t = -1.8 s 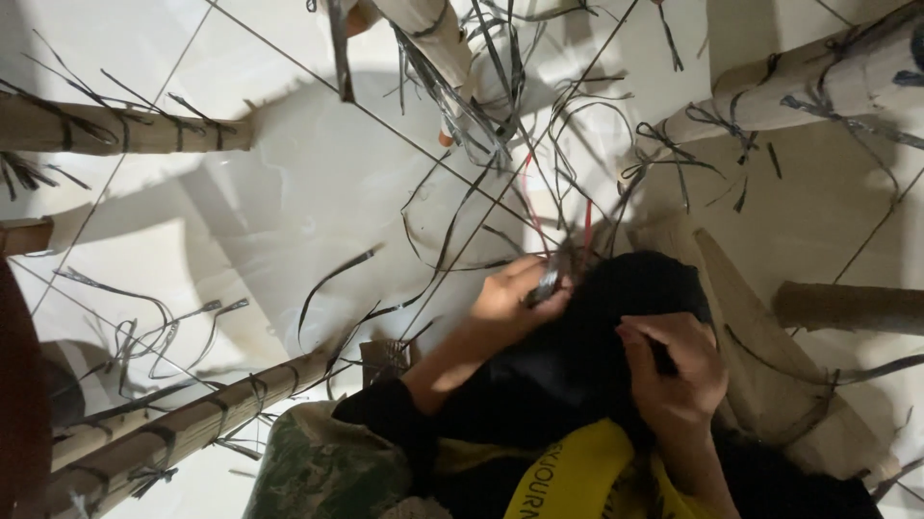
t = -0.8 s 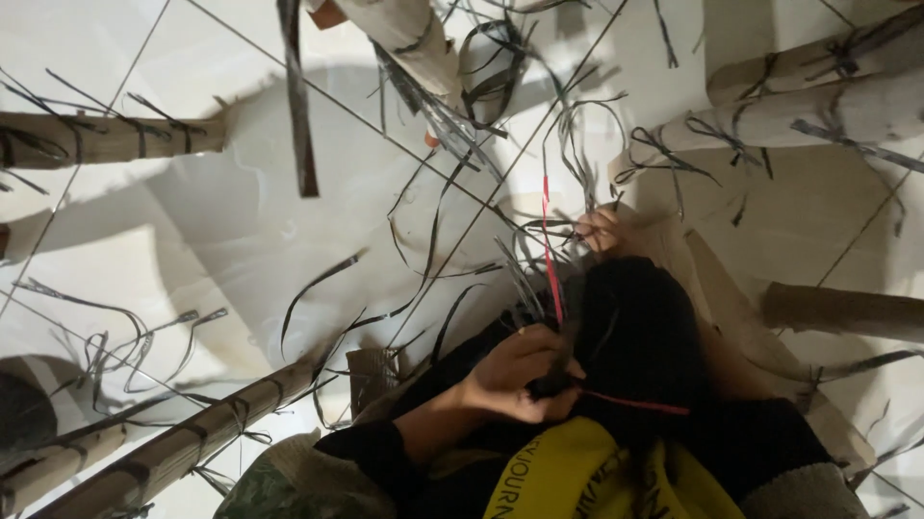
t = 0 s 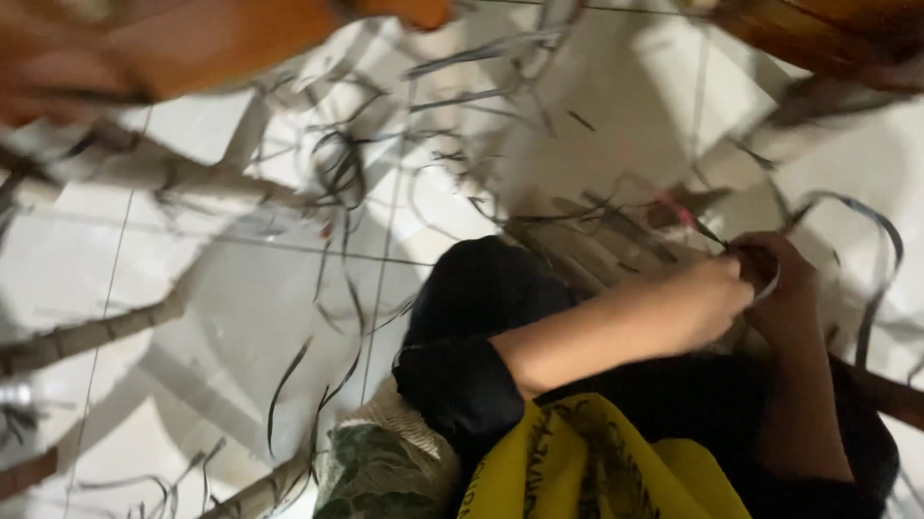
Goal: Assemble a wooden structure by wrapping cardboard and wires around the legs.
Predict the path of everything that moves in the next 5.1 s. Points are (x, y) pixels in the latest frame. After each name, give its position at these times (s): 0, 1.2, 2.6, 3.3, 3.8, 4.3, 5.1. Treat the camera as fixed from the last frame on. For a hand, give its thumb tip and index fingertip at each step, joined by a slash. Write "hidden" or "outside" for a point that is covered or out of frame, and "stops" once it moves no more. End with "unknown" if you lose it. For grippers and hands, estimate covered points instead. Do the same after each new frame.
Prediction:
bundle of black and red plastic ties: (729, 255) (650, 269) stops
black plastic tie strip: hidden (776, 233) (749, 207) (708, 194) (697, 191) (704, 200) (715, 206)
left hand: (697, 317)/(689, 307) (767, 243)/(756, 246) (696, 195)/(694, 169) (723, 195)/(685, 129) (716, 201)/(679, 185) (677, 194)/(671, 196) (731, 205)/(709, 204)
right hand: (728, 273)/(737, 248) (805, 215)/(774, 215) (771, 189)/(774, 189) (739, 184)/(730, 184) (739, 188)/(733, 194) (743, 207)/(737, 213) (711, 242)/(703, 240)

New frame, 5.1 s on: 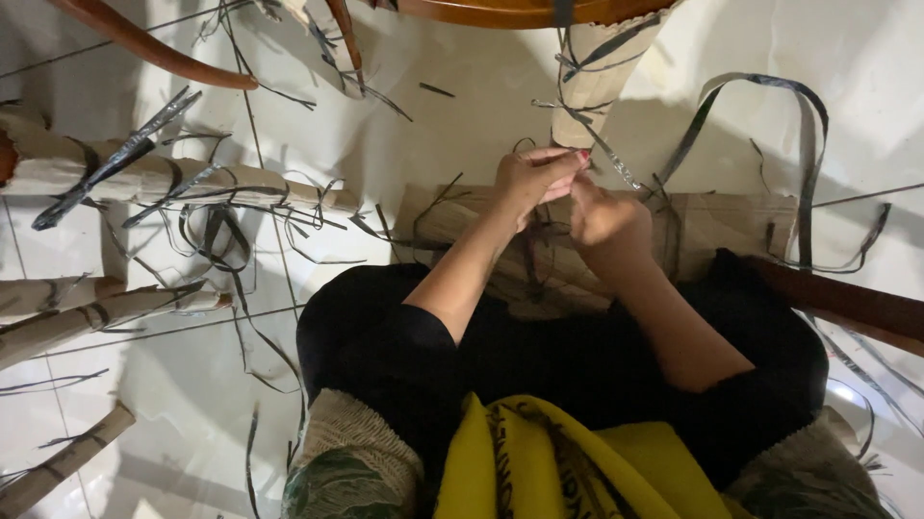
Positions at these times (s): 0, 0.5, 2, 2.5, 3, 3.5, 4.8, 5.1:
black plastic tie strip: (575, 159) (580, 166) (556, 164) (568, 142) (575, 147) (575, 150) stops
left hand: (585, 157)/(574, 154) (583, 168)/(573, 161) (529, 132)/(545, 149) (527, 123)/(538, 135) (557, 146)/(551, 144) (568, 146)/(562, 148) (566, 149)/(558, 146) (563, 161)/(554, 162)
right hand: (583, 200)/(574, 200) (595, 167)/(591, 165) (546, 195)/(572, 216) (594, 153)/(618, 177) (590, 160)/(612, 185) (603, 150)/(610, 185) (554, 160)/(560, 158) (562, 155)/(571, 147)

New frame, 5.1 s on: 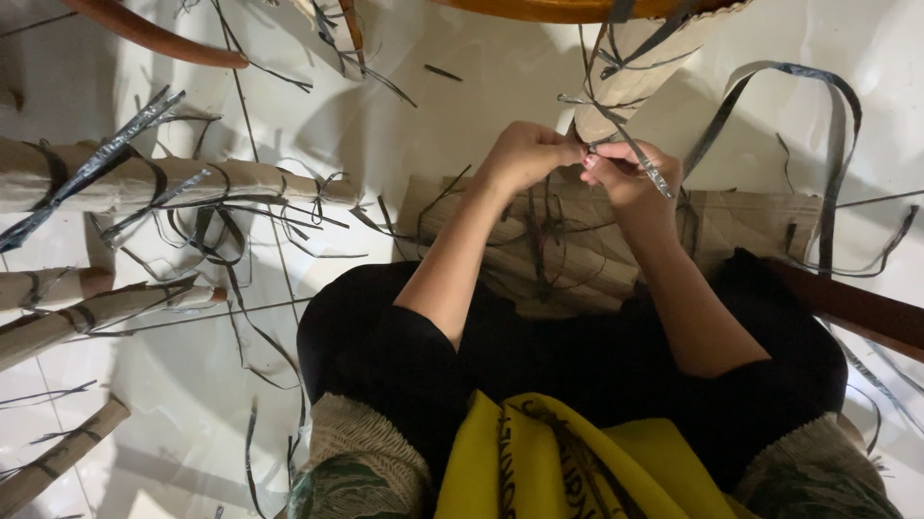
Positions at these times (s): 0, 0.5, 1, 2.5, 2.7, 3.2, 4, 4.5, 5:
black plastic tie strip: hidden hidden hidden hidden hidden hidden (535, 161) (637, 212) (664, 143)
left hand: (583, 161)/(571, 160) (585, 159)/(574, 159) (583, 153)/(600, 146) (572, 140)/(575, 129) (568, 135)/(572, 125) (567, 133)/(572, 129) (500, 200)/(509, 196) (507, 187)/(523, 172) (519, 171)/(525, 148)
right hand: (583, 156)/(593, 147) (597, 152)/(605, 151) (597, 154)/(608, 146) (589, 145)/(597, 155) (607, 157)/(610, 169) (637, 161)/(640, 178) (547, 200)/(550, 200) (679, 186)/(678, 192) (681, 131)/(671, 137)

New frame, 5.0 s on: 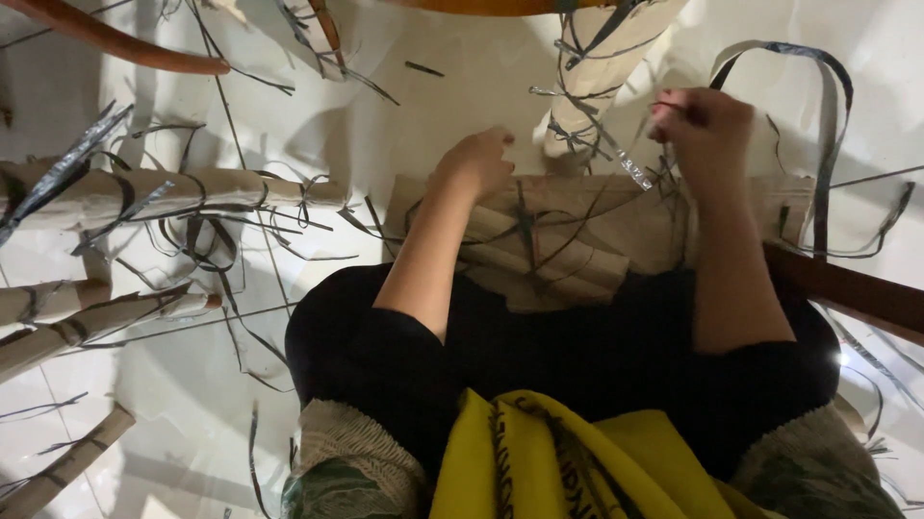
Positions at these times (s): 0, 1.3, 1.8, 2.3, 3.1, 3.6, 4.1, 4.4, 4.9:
black plastic tie strip: (647, 130) (589, 164) (583, 186) (585, 185) (573, 189) (581, 188) (572, 188) (564, 183) (561, 170)
left hand: (503, 164)/(510, 141) (570, 175)/(562, 170) (593, 179)/(584, 182) (589, 188)/(575, 188) (582, 198)/(565, 194) (567, 195)/(565, 187) (554, 193)/(563, 187) (523, 179)/(534, 169) (521, 156)/(535, 160)
right hand: (664, 117)/(653, 124) (621, 160)/(627, 168) (577, 214)/(572, 209) (587, 182)/(597, 182) (585, 181)/(586, 190) (614, 176)/(612, 183) (587, 180)/(588, 185) (607, 207)/(596, 207) (594, 213)/(581, 216)

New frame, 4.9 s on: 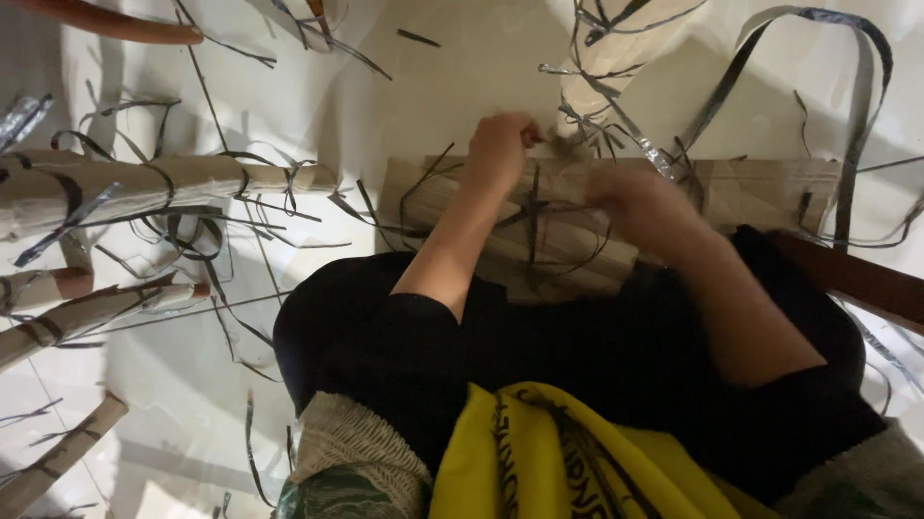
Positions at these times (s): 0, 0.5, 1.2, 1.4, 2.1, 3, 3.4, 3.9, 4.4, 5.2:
left hand: (523, 136)/(538, 141) (520, 137)/(533, 139) (562, 150)/(561, 151) (557, 143)/(558, 142) (567, 155)/(557, 149) (570, 151)/(557, 147) (564, 150)/(549, 157) (568, 142)/(557, 145) (567, 150)/(562, 149) (573, 161)/(569, 142)
right hand: (602, 202)/(588, 205) (605, 134)/(610, 150) (603, 156)/(607, 152) (599, 156)/(599, 157) (580, 188)/(577, 191) (557, 160)/(565, 157) (563, 157)/(572, 153) (570, 160)/(577, 153) (572, 151)/(580, 143) (582, 150)/(586, 142)

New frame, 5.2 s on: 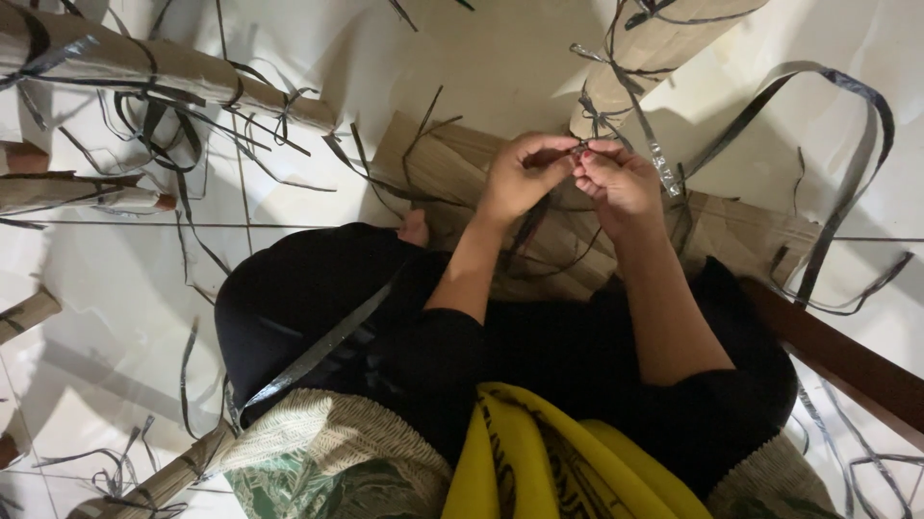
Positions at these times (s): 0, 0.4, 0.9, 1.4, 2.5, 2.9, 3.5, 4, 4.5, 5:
bundle of black and red plastic ties: (531, 222) (531, 222) (531, 222) (531, 222) (531, 222) (531, 222) (527, 198) (532, 208) (614, 232) (667, 202)
left hand: (573, 161)/(574, 141) (551, 138)/(547, 135) (589, 139)/(569, 77) (601, 126)/(591, 72) (500, 263)/(467, 216) (514, 255)/(495, 190) (527, 247)/(505, 185) (521, 236)/(504, 183) (537, 253)/(505, 181) (520, 264)/(502, 183)
right hand: (584, 154)/(590, 147) (612, 145)/(617, 140) (670, 110)/(687, 52) (635, 87)/(632, 62) (566, 253)/(579, 226) (550, 231)/(554, 224) (519, 216)/(523, 200) (538, 222)/(542, 213) (634, 237)/(619, 241) (679, 169)/(646, 182)

